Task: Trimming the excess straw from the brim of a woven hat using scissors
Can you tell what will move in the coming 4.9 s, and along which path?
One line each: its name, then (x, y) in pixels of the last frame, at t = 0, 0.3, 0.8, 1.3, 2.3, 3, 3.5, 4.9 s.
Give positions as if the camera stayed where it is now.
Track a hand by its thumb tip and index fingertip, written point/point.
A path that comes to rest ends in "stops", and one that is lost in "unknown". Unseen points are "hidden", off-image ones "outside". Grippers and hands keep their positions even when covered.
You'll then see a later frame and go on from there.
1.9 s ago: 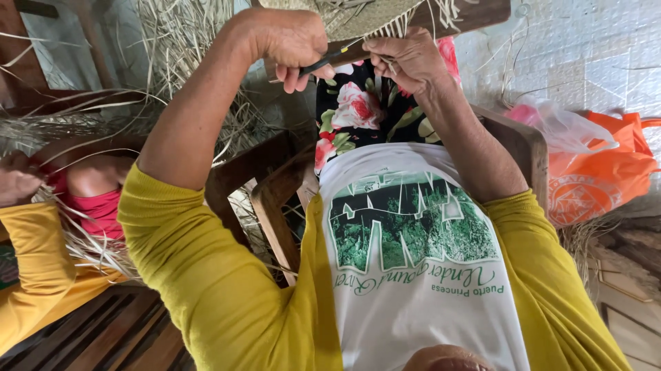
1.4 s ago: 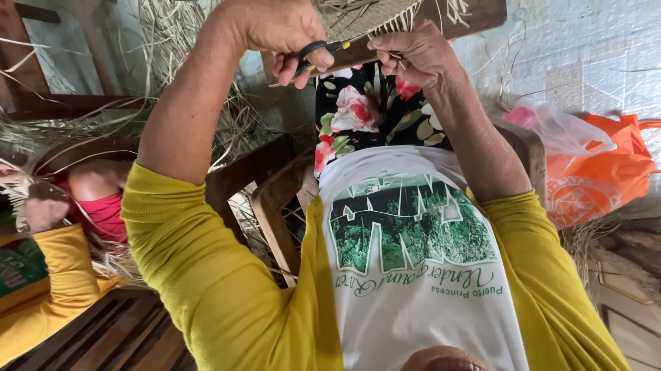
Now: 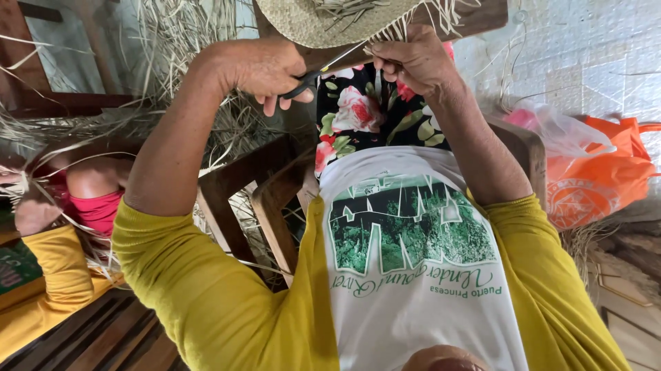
black-handled scissors: (318, 72) (320, 70) (321, 69) (327, 67) (336, 62) (321, 70) (327, 64) (332, 58)
left hand: (311, 96)/(295, 104) (312, 94)/(296, 98) (307, 89)/(298, 99) (319, 91)/(304, 96) (329, 83)/(316, 90) (312, 96)/(304, 100) (319, 90)/(302, 95) (317, 80)/(301, 85)
right hand: (371, 48)/(376, 57) (370, 48)/(375, 58) (371, 47)/(378, 58) (369, 50)/(373, 59) (368, 50)/(374, 59) (383, 39)/(385, 52) (379, 39)/(378, 50) (384, 35)/(382, 47)

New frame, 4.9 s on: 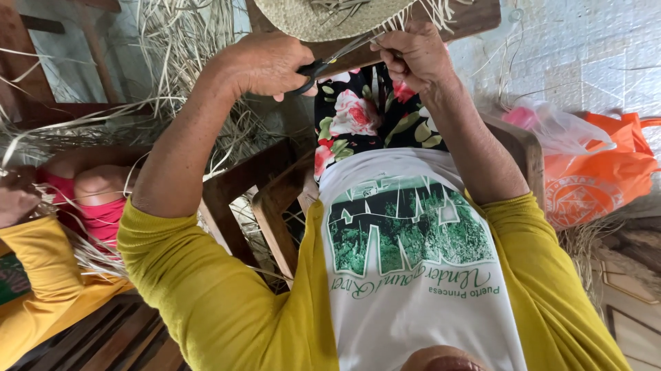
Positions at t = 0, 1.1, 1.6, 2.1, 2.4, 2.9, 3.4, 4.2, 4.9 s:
black-handled scissors: (325, 63) (326, 66) (327, 61) (334, 57) (337, 56) (309, 86) (293, 37) (331, 22) (341, 21)
left hand: (311, 85)/(296, 90) (309, 84)/(302, 95) (315, 86)/(305, 93) (330, 79)/(318, 85) (319, 71)/(312, 83) (294, 108)/(289, 110) (307, 63)/(300, 49) (329, 50)/(317, 24) (340, 44)/(328, 17)
right hand: (377, 39)/(375, 50) (378, 38)/(381, 52) (377, 39)/(390, 55) (373, 41)/(395, 55) (372, 43)/(382, 60) (354, 129)/(359, 135) unknown

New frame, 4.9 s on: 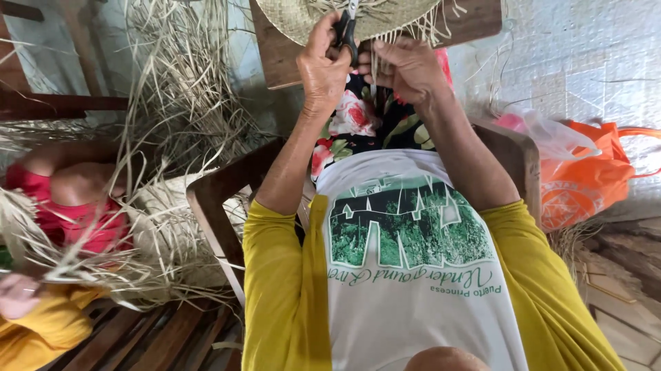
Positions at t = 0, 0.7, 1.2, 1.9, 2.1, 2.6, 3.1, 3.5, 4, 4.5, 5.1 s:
black-handled scissors: (350, 19) (315, 81) (324, 67) (324, 63) (324, 63) (329, 57) (328, 57) (333, 56) (337, 47) (338, 59) (334, 58)
left hand: (347, 42)/(337, 13) (307, 108)/(299, 111) (313, 91)/(307, 93) (300, 75)/(304, 88) (300, 77)/(301, 88) (307, 66)/(308, 82) (313, 78)/(302, 85) (321, 71)/(313, 79) (330, 66)/(319, 76) (329, 79)/(324, 85) (323, 81)/(322, 83)

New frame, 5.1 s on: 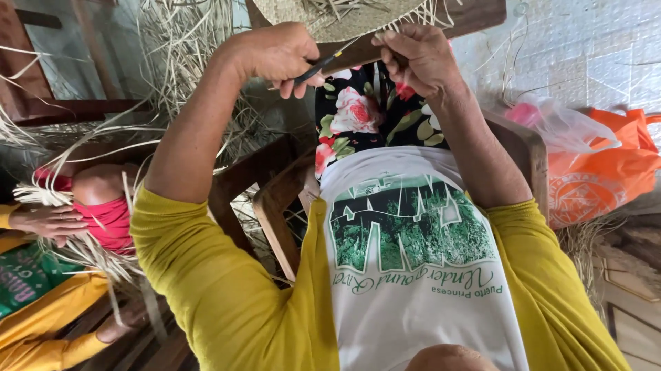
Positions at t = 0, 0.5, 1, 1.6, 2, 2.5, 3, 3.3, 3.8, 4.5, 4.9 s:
black-handled scissors: (328, 60) (321, 70) (327, 65) (328, 59) (330, 59) (339, 58) (324, 64) (322, 67) (331, 58) (343, 54) (326, 71)
left hand: (319, 83)/(319, 85) (311, 95)/(302, 101) (316, 91)/(301, 99) (312, 82)/(306, 90) (313, 83)/(307, 90) (326, 71)/(316, 84) (310, 89)/(305, 92) (313, 91)/(300, 97) (320, 82)/(307, 88) (314, 58)/(309, 73) (314, 92)/(312, 95)
right hand: (382, 36)/(378, 44) (379, 35)/(381, 46) (377, 36)/(381, 51) (375, 37)/(374, 49) (376, 37)/(374, 47) (374, 40)/(372, 52) (378, 41)/(371, 53) (376, 39)/(370, 53) (375, 40)/(369, 53) (371, 44)/(386, 65) (380, 99)/(383, 109)

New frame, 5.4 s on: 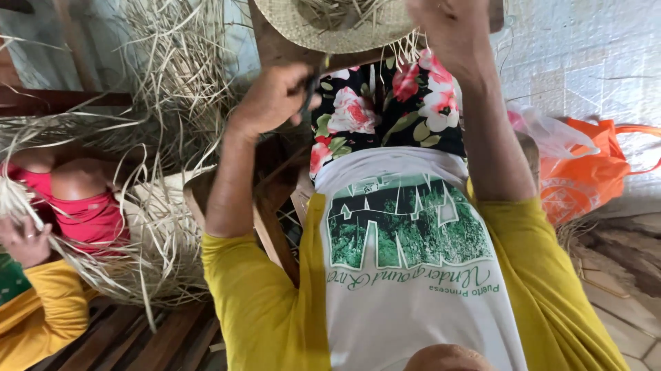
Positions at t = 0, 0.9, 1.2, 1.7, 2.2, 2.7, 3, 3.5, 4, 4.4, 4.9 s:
black-handled scissors: (316, 74) (334, 13) (321, 7) (317, 14) (330, 11) (322, 30) (314, 75) (316, 66) stops
woven straw hat: (337, 16) outside outside (330, 7) outside (328, 10) stops
left hand: (315, 97)/(317, 88) (335, 39)/(322, 12) (327, 26)/(315, 4) (331, 27)/(312, 4) (340, 32)/(322, 10) (334, 57)/(328, 46) (309, 106)/(302, 110) (311, 91)/(301, 96) stops
right hand: (416, 3)/(415, 17) (370, 37)/(393, 54) (366, 24)/(376, 36) (354, 32)/(348, 36) (355, 35)/(351, 44) (363, 41)/(360, 43) (361, 39)/(360, 45) (362, 35)/(362, 44) (363, 35)/(363, 43) stops

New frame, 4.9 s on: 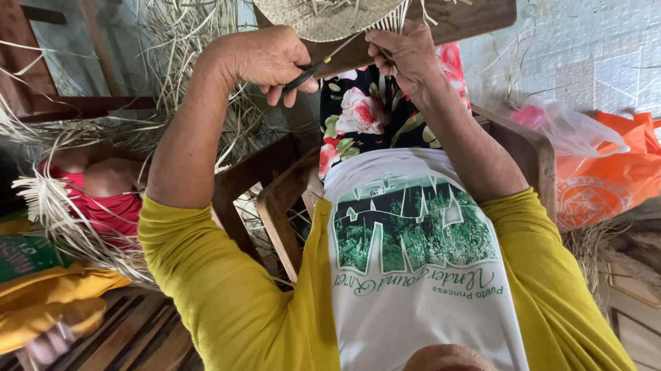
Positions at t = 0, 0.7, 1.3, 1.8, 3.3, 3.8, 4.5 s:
black-handled scissors: (321, 64) (324, 64) (327, 50) (319, 60) (316, 67) (320, 63) (325, 59)
left hand: (314, 89)/(303, 97) (317, 87)/(305, 95) (327, 69)/(308, 80) (310, 86)/(301, 91) (307, 92)/(297, 99) (312, 86)/(301, 93) (314, 86)/(310, 91)

